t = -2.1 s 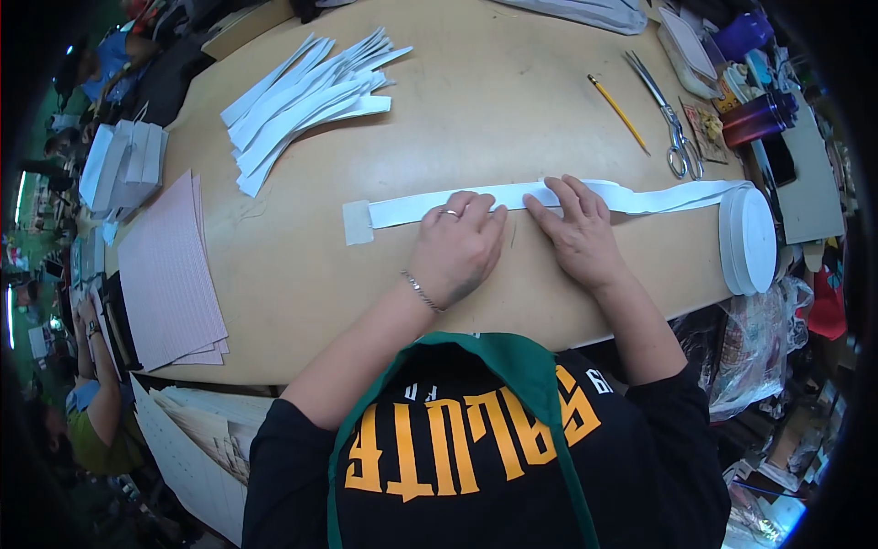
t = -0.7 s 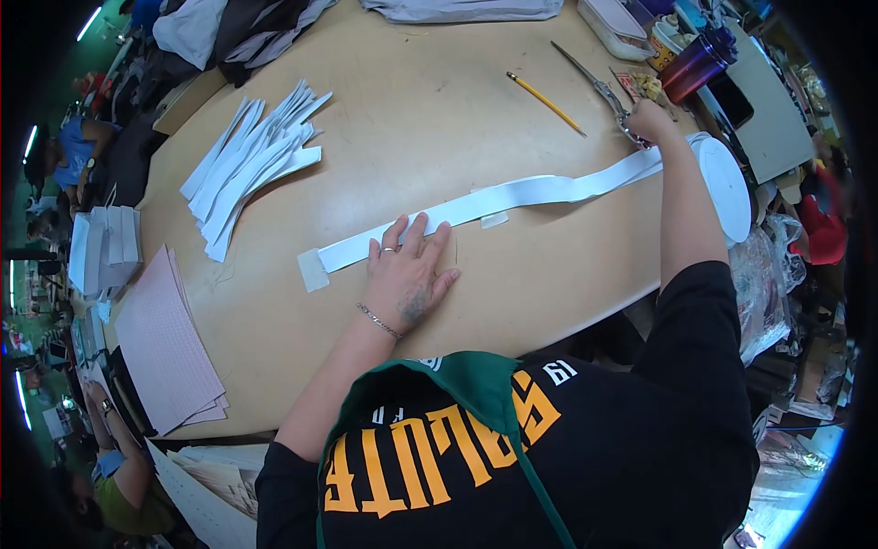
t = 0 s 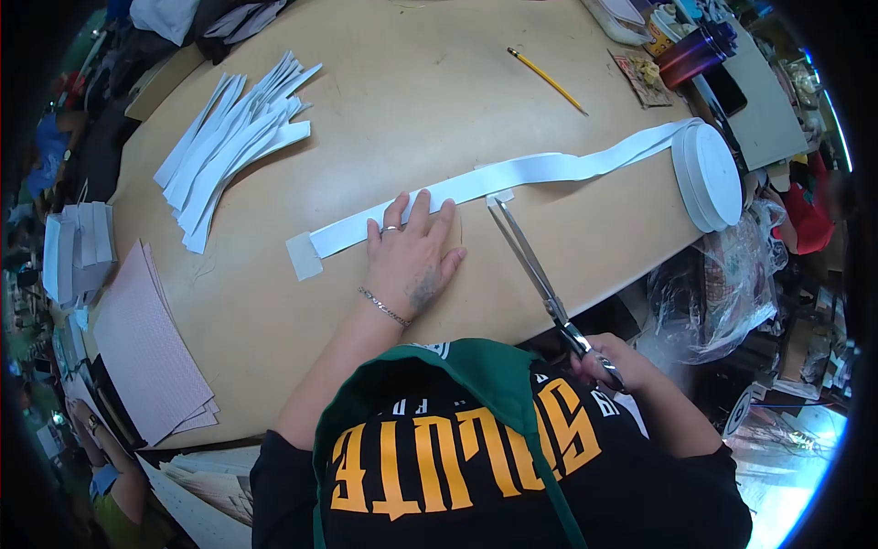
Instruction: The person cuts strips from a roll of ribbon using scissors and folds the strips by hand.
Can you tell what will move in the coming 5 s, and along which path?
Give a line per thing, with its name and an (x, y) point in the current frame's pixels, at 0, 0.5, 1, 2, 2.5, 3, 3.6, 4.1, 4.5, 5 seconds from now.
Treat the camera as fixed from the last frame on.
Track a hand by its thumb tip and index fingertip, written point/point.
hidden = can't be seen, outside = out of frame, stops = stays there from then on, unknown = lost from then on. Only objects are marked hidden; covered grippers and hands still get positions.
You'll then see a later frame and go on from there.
metal scissors: (554, 307) (534, 298) (518, 268) (514, 259) (514, 262) (519, 260) (624, 75) (609, 83) stops
long white ribbon tail: (501, 174) (499, 176) (498, 177) (502, 181) (499, 185) (577, 170) (577, 170) (587, 167) stops
right hand: (572, 363)/(584, 376) (545, 337)/(552, 366) (527, 308)/(540, 342) (518, 313)/(522, 335) (513, 321)/(523, 341) (530, 326)/(532, 334) (625, 111)/(643, 128) (493, 229)/(487, 193) (484, 234)/(480, 194) (498, 214)/(496, 176)

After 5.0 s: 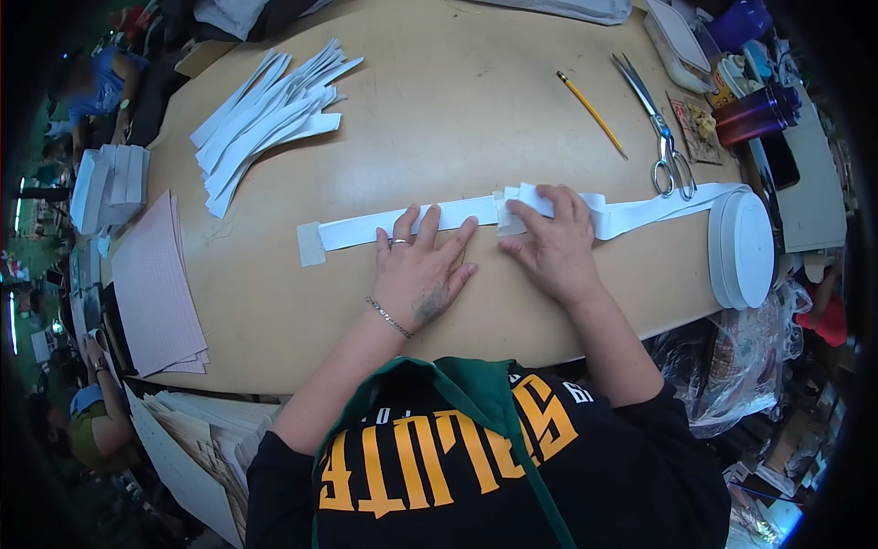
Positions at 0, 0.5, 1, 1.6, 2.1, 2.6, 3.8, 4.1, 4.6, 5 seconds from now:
cut white ribbon strip: (409, 222) (409, 222) (396, 220) (276, 148) (260, 137) (260, 137) hidden hidden hidden hidden
long white ribbon tail: (613, 218) (616, 219) (618, 225) (618, 225) (555, 202) (626, 210) (628, 212) (635, 222) (623, 240) (583, 227)
left hand: (469, 267)/(472, 223) (468, 268)/(470, 222) (447, 252)/(440, 213) (234, 173)/(243, 151) (413, 185)/(405, 162) (501, 209)/(495, 198) (506, 195)/(508, 197) (503, 222)/(511, 224) (477, 255)/(488, 256) (373, 252)/(387, 248)
right hand: (506, 245)/(513, 206) (499, 247)/(497, 218) (485, 211)/(477, 198) (338, 111)/(342, 104) (541, 208)/(542, 176) (523, 201)/(533, 195) (738, 250)/(775, 262) (749, 290)/(740, 297) (716, 273)/(758, 281) (745, 310)/(756, 287)

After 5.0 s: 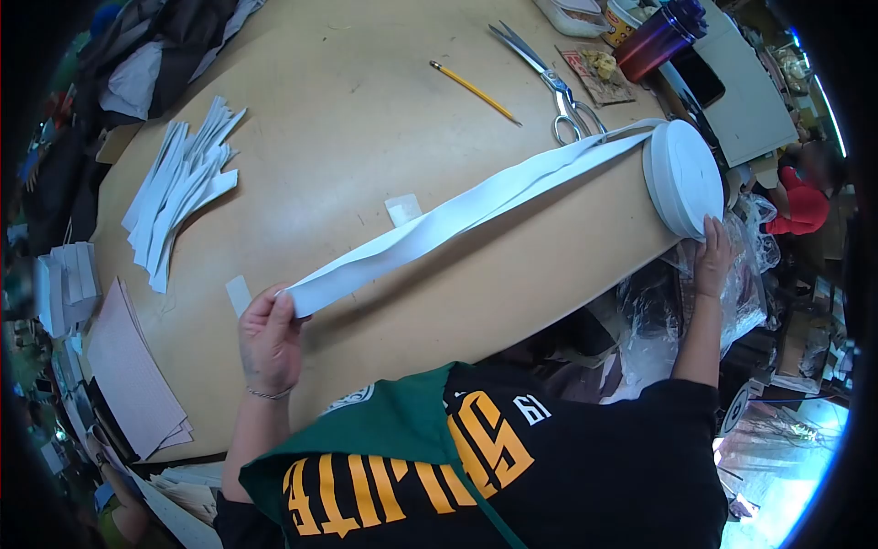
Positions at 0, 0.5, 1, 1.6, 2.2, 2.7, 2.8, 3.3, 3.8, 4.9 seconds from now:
long white ribbon tail: (466, 210) (392, 244) (363, 248) (370, 238) (370, 239) (379, 258) (377, 254) (349, 261) (389, 222) (351, 238)
left hand: (279, 293)/(293, 285) (264, 313)/(273, 306) (268, 297)/(269, 280) (270, 290)/(266, 272) (270, 291)/(272, 281) (251, 301)/(256, 294) (249, 297)/(255, 290) (229, 310)/(236, 299) (251, 290)/(258, 284) (254, 289)/(255, 286)
right hand: (701, 237)/(706, 211) (578, 168)/(577, 125) (283, 288)/(297, 282) (283, 277)/(296, 274) (278, 285)/(295, 275) (406, 245)/(418, 226) (418, 247)/(421, 209) (300, 301)/(258, 269) (461, 208)/(444, 184) (299, 282)/(285, 276)

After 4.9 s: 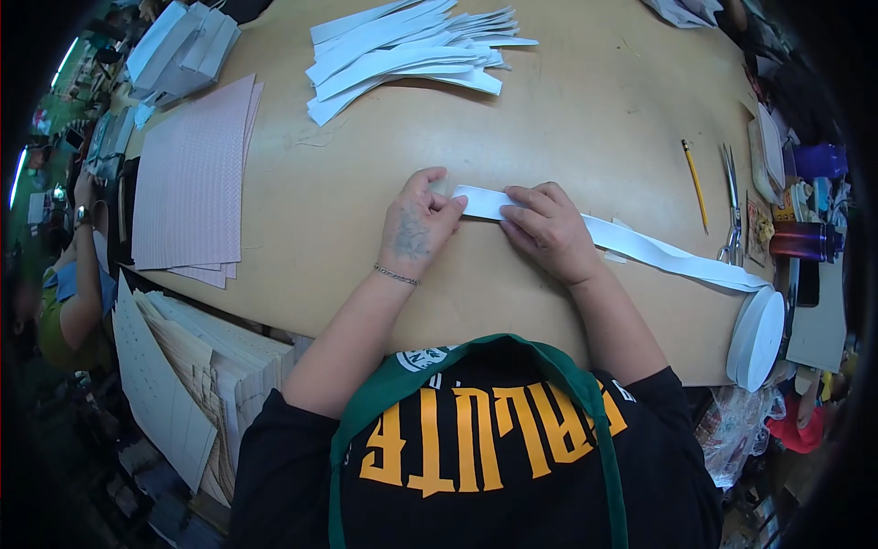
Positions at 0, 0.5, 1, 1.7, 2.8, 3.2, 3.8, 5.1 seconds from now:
long white ribbon tail: (610, 236) (610, 241) (636, 254) (625, 254) (594, 249) (594, 252) (601, 255) (595, 249)
left hand: (458, 198)/(450, 194) (449, 205)/(440, 186) (468, 203)/(462, 184) (422, 221)/(413, 197) (464, 199)/(456, 168) (472, 201)/(464, 171) (458, 196)/(450, 172) (440, 218)/(435, 211)
right hand: (511, 225)/(509, 212) (515, 225)/(512, 214) (729, 291)/(749, 298) (755, 375)/(744, 377) (468, 220)/(465, 182) (475, 221)/(474, 182) (467, 222)/(470, 193) (477, 220)/(474, 200)

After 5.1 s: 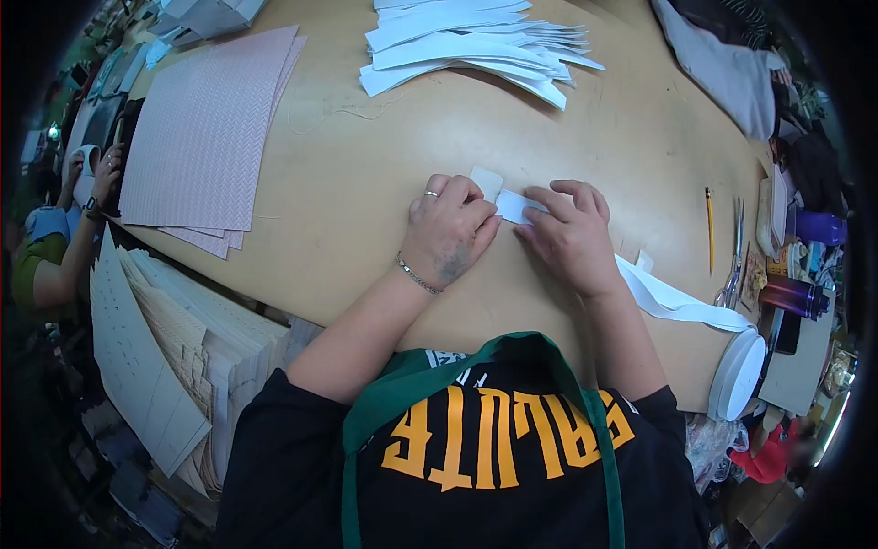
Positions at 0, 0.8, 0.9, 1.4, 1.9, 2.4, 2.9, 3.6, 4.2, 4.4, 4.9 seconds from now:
left hand: (491, 221)/(488, 214) (475, 209)/(479, 202) (475, 210)/(479, 203) (482, 219)/(498, 207) (487, 210)/(500, 197) (500, 206)/(504, 192) stops
right hand: (527, 231)/(528, 210) (530, 232)/(519, 201) (530, 232)/(517, 201) (529, 233)/(517, 201) (532, 230)/(517, 199) (526, 236)/(528, 197) (663, 307)/(676, 304) (638, 322)/(655, 298) (697, 319)/(703, 313) (696, 312)/(707, 301) (513, 289)/(550, 234)

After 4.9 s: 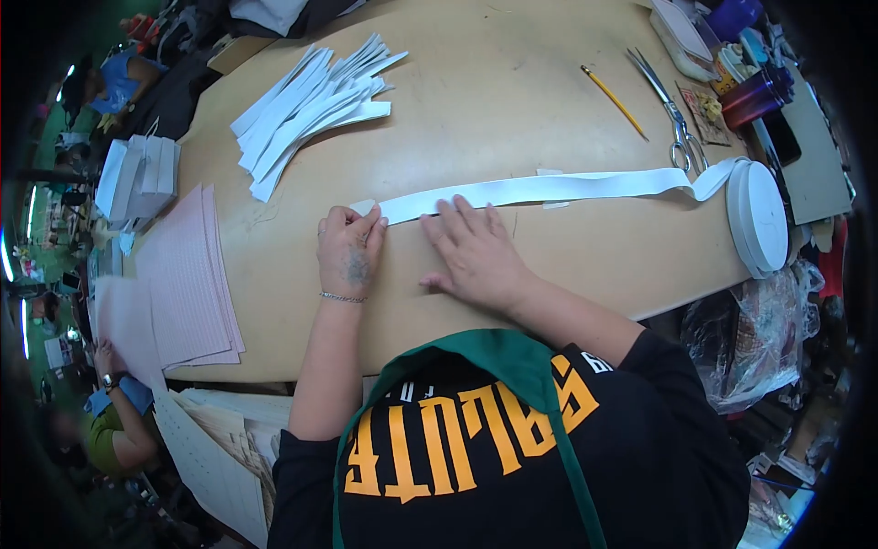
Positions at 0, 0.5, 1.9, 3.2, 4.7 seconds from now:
long white ribbon tail: (545, 188) (550, 187) (546, 186) (577, 186) (485, 195)
left hand: (382, 222)/(377, 212) (382, 221)/(378, 211) (381, 223)/(375, 210) (474, 234)/(476, 195) (465, 255)/(443, 216)
right hand: (425, 279)/(428, 217) (496, 246)/(515, 193) (466, 261)/(481, 203) (476, 262)/(481, 201) (479, 256)/(482, 204)

